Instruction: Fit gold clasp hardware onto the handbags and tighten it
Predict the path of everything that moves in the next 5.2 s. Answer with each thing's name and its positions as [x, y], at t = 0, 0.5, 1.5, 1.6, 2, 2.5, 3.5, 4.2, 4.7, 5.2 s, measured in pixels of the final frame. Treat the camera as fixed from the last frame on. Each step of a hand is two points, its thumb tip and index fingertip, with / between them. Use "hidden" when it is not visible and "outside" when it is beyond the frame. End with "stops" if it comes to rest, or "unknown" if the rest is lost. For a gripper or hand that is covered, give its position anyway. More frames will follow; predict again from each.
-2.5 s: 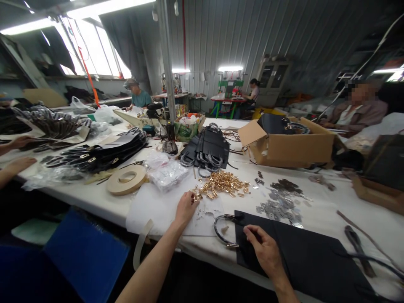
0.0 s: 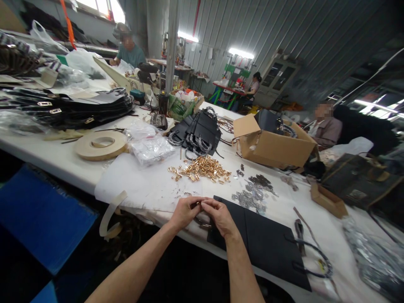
gold twist-lock clasp: [201, 204] [201, 203] [208, 204] [210, 207] [218, 217] [215, 231] [221, 254] [224, 257] [234, 252] [229, 224]
left hand: [202, 206]/[207, 201] [203, 206]/[204, 197] [205, 211]/[205, 194] [205, 211]/[205, 196] [211, 223]/[212, 207] [212, 236]/[216, 228] [223, 261]/[226, 249] [222, 262]/[227, 255] [233, 255]/[234, 252] [202, 215]/[193, 203]
right hand: [203, 205]/[201, 204] [206, 207]/[200, 202] [212, 203]/[211, 203] [214, 206]/[212, 206] [219, 221]/[217, 216] [222, 239]/[224, 230] [228, 260]/[227, 257] [232, 259]/[225, 256] [234, 261]/[234, 252] [232, 218]/[229, 218]

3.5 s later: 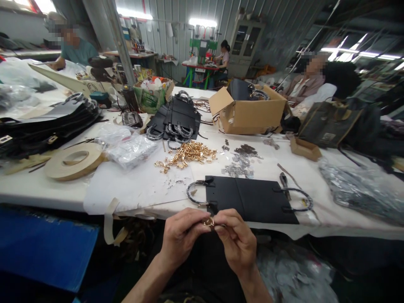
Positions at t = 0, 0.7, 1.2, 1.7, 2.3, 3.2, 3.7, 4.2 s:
gold twist-lock clasp: [209, 222] [213, 224] [224, 217] [221, 197] [218, 193] [218, 194] [216, 195] [214, 195]
left hand: [210, 228]/[211, 217] [212, 228]/[214, 221] [222, 220]/[224, 217] [193, 196]/[183, 189] unknown
right hand: [216, 225]/[214, 223] [220, 223]/[214, 223] [226, 225]/[226, 218] [221, 191]/[220, 191] [220, 189]/[218, 191] [220, 192]/[219, 194] [219, 192]/[218, 195] [217, 193]/[215, 198]

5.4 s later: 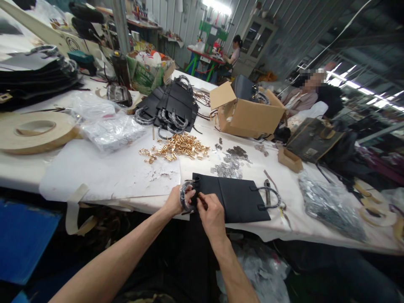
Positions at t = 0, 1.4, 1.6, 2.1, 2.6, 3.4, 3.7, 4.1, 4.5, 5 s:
black handbag panel with handles: [229, 199] [228, 203] [228, 202] [230, 203] [228, 204] [214, 202] [210, 204] [211, 205] stops
gold twist-lock clasp: [198, 197] hidden hidden hidden [198, 197] [179, 196] stops
small gold strap fitting: hidden hidden hidden hidden hidden [197, 166] [202, 183] [190, 190] [191, 191] [184, 178]
left hand: [194, 192]/[191, 196] [195, 192]/[187, 197] [195, 192]/[187, 196] [195, 192]/[186, 197] [193, 194]/[192, 195] [175, 194]/[171, 194] [149, 186]/[152, 187] [168, 184]/[175, 178] [174, 186]/[171, 183] [176, 180]/[178, 177]
right hand: [201, 199]/[198, 194] [201, 201]/[196, 191] [203, 201]/[196, 191] [201, 202]/[193, 193] [206, 180]/[202, 177] [199, 166]/[197, 166] [207, 184]/[203, 184] [194, 191]/[189, 187] [191, 190]/[193, 189] [186, 180]/[184, 177]

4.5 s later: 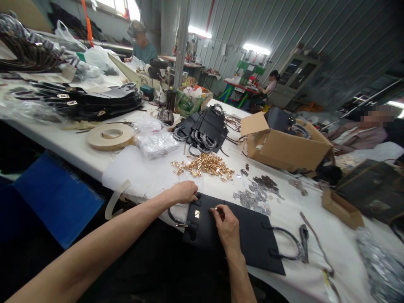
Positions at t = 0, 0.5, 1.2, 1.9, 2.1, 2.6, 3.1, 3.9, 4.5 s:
small gold strap fitting: [212, 210] [207, 195] [211, 197] [206, 196] [206, 195] [202, 197] stops
left hand: [196, 200]/[194, 197] [199, 195]/[201, 192] [199, 204]/[207, 198] [208, 190]/[204, 191] [206, 188]/[203, 190] [203, 186]/[197, 192] [203, 186]/[198, 192] [200, 186]/[198, 179] [203, 185]/[201, 180]
right hand: [212, 208]/[214, 208] [209, 197]/[207, 193] [214, 196]/[213, 194] [210, 198]/[207, 196] [210, 199]/[207, 196] [206, 201]/[200, 197] [205, 202]/[197, 196] [229, 183]/[226, 181] [224, 181]/[224, 183]

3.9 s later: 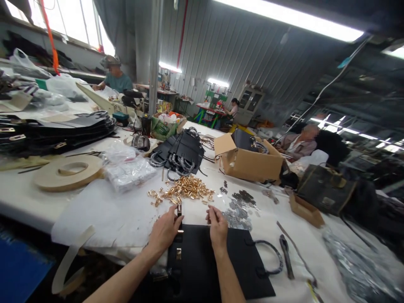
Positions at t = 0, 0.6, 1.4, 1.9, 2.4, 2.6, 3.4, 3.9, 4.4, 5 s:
black handbag panel with handles: [218, 262] [220, 260] [222, 259] [222, 259] [223, 252] [222, 255] [223, 256] [224, 258] [226, 255] [227, 253]
gold twist-lock clasp: [179, 252] [179, 252] [182, 248] [185, 244] [186, 228] stops
small gold strap fitting: [181, 231] [181, 230] [184, 228] [184, 228] [189, 214] [187, 217] [185, 217] [186, 220] stops
small gold strap fitting: [208, 204] [207, 211] [193, 246] [208, 245] [198, 229] [197, 231] [180, 248] stops
left hand: [181, 217]/[178, 209] [184, 215]/[182, 209] [177, 257]/[179, 252] [175, 270]/[183, 270] [177, 253]/[184, 245] [179, 257]/[180, 253] [174, 263]/[172, 252] [177, 265]/[176, 256] [180, 262]/[175, 249] [179, 259]/[176, 247]
right hand: [209, 209]/[207, 206] [205, 207]/[205, 208] [194, 246]/[195, 242] [211, 243]/[209, 238] [201, 230]/[199, 226] [200, 232]/[198, 227] [186, 252]/[182, 250] [186, 253]/[181, 251] [186, 253]/[181, 253] [185, 252]/[178, 252]

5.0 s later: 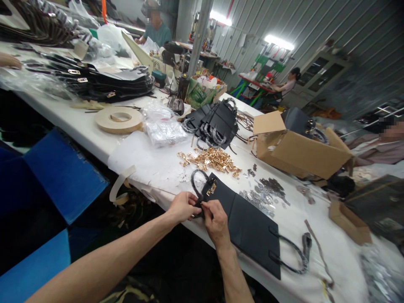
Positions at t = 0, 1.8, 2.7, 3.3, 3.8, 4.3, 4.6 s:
black handbag panel with handles: [243, 223] outside [221, 259] [214, 247] [213, 245] [211, 232] [216, 237]
left hand: [200, 211]/[198, 202] [216, 209]/[226, 210] [208, 237]/[207, 209] [203, 207]/[206, 198] [206, 203]/[206, 200] [207, 201]/[205, 198] [211, 204]/[206, 197]
right hand: [206, 207]/[201, 205] outside [239, 215]/[238, 207] [235, 205]/[248, 202] [236, 206]/[237, 199] [237, 206]/[238, 198] [261, 213]/[256, 208]

